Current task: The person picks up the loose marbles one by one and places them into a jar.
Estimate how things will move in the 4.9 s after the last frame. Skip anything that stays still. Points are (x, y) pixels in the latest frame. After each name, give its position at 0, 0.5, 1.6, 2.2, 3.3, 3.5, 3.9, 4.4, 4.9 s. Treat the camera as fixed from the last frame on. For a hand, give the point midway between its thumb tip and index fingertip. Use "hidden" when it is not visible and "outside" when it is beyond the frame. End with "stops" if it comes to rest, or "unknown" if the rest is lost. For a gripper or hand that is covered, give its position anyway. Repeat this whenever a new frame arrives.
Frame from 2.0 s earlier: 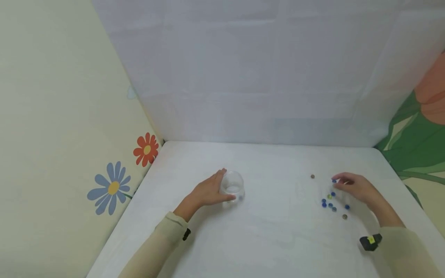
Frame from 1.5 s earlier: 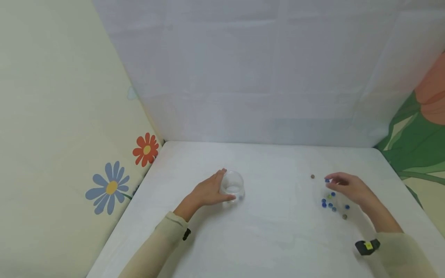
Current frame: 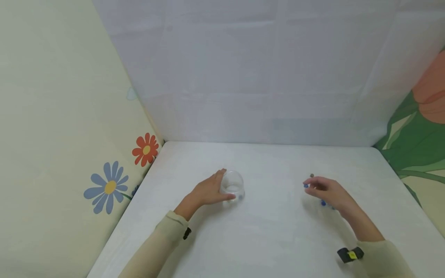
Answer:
blue glass marble: (306, 186) (296, 184) (272, 183) (262, 182) (246, 179) (244, 178) (239, 177) (235, 176) (232, 176)
right hand: (296, 187) (286, 185) (263, 184) (253, 183) (238, 180) (235, 180) (230, 179) (226, 178) (223, 177)

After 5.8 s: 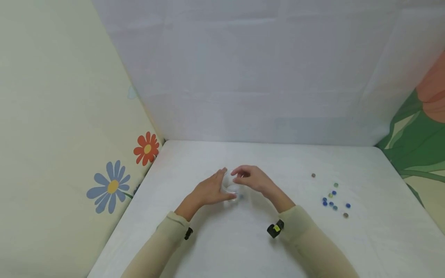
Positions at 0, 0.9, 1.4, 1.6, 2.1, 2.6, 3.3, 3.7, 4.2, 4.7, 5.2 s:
right hand: (225, 177) (241, 175) (251, 176) (256, 177) (270, 178) (283, 179) (310, 183) (322, 184) (334, 194) (340, 203) (337, 204)

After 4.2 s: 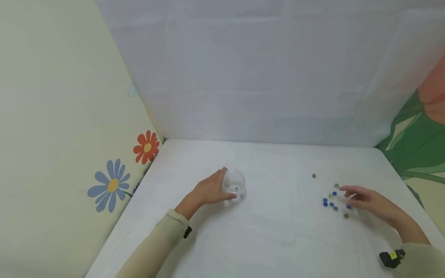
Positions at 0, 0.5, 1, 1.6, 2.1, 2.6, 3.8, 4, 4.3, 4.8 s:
dark blue glass marble: (348, 206) (348, 206) (348, 206) (350, 206) (348, 202) (341, 197) (317, 190) (314, 189) (306, 186) (296, 180)
right hand: (334, 195) (340, 203) (337, 204) (339, 207) (337, 203) (328, 196) (306, 190) (303, 189) (295, 186) (285, 180)

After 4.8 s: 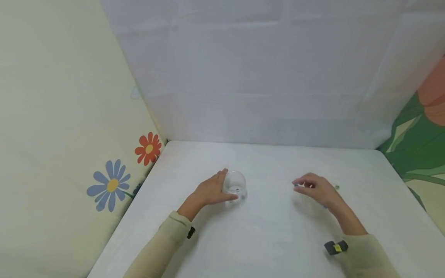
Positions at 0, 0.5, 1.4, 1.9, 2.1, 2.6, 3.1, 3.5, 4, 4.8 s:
dark blue glass marble: (296, 185) (286, 183) (268, 180) (259, 179) (256, 178) (248, 178) (240, 176) (238, 176) (236, 176) (228, 187)
right hand: (286, 185) (276, 183) (259, 181) (249, 180) (246, 180) (238, 179) (230, 177) (228, 177) (226, 178) (232, 175)

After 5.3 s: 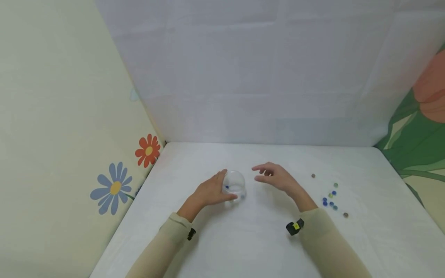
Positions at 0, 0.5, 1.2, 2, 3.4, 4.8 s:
right hand: (246, 173) (259, 172) (282, 174) (316, 178) (328, 185) (323, 183)

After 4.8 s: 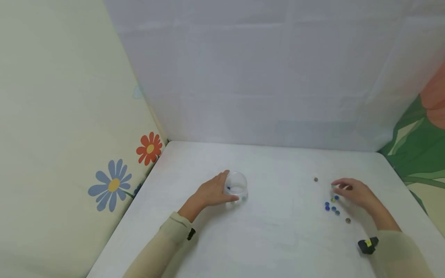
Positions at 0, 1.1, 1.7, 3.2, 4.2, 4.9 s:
green glass marble: (334, 186) (317, 195) (307, 195) (266, 188) (243, 186) (227, 189)
right hand: (326, 187) (308, 195) (298, 195) (258, 188) (233, 187) (229, 187)

